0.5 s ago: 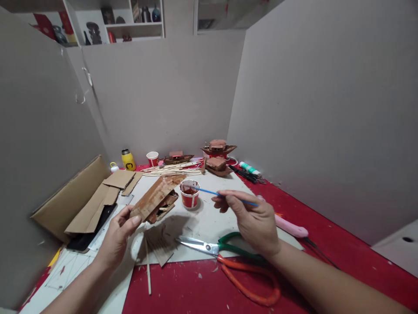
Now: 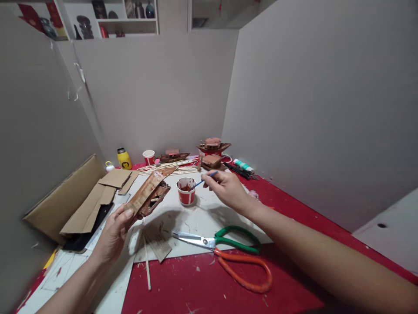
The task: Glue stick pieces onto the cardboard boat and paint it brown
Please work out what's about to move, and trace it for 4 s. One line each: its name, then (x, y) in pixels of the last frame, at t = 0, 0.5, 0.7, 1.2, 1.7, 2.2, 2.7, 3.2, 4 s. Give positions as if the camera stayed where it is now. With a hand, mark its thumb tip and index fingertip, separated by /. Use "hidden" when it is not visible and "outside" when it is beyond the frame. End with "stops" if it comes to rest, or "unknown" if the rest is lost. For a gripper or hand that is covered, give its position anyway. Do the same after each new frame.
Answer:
partly painted cardboard boat: (150, 194) (145, 192) (145, 192) (147, 195) (153, 196) (159, 200) (159, 198) stops
blue paintbrush: (204, 181) (192, 178) (201, 175) (210, 185) (215, 187) (204, 198) (188, 219) (199, 201) (208, 200)
left hand: (134, 208)/(140, 204) (130, 207)/(136, 202) (129, 206)/(136, 202) (135, 206)/(138, 205) (139, 211)/(140, 207) (144, 216)/(144, 213) (145, 215)/(143, 213) (144, 216)/(142, 214) (141, 213)/(140, 210)
right hand: (201, 175)/(204, 185) (188, 173)/(196, 184) (202, 169)/(203, 177) (210, 182)/(207, 183) (226, 189)/(220, 184) (216, 203)/(208, 196) (200, 226)/(187, 219) (209, 211)/(201, 202) (217, 206)/(208, 200)

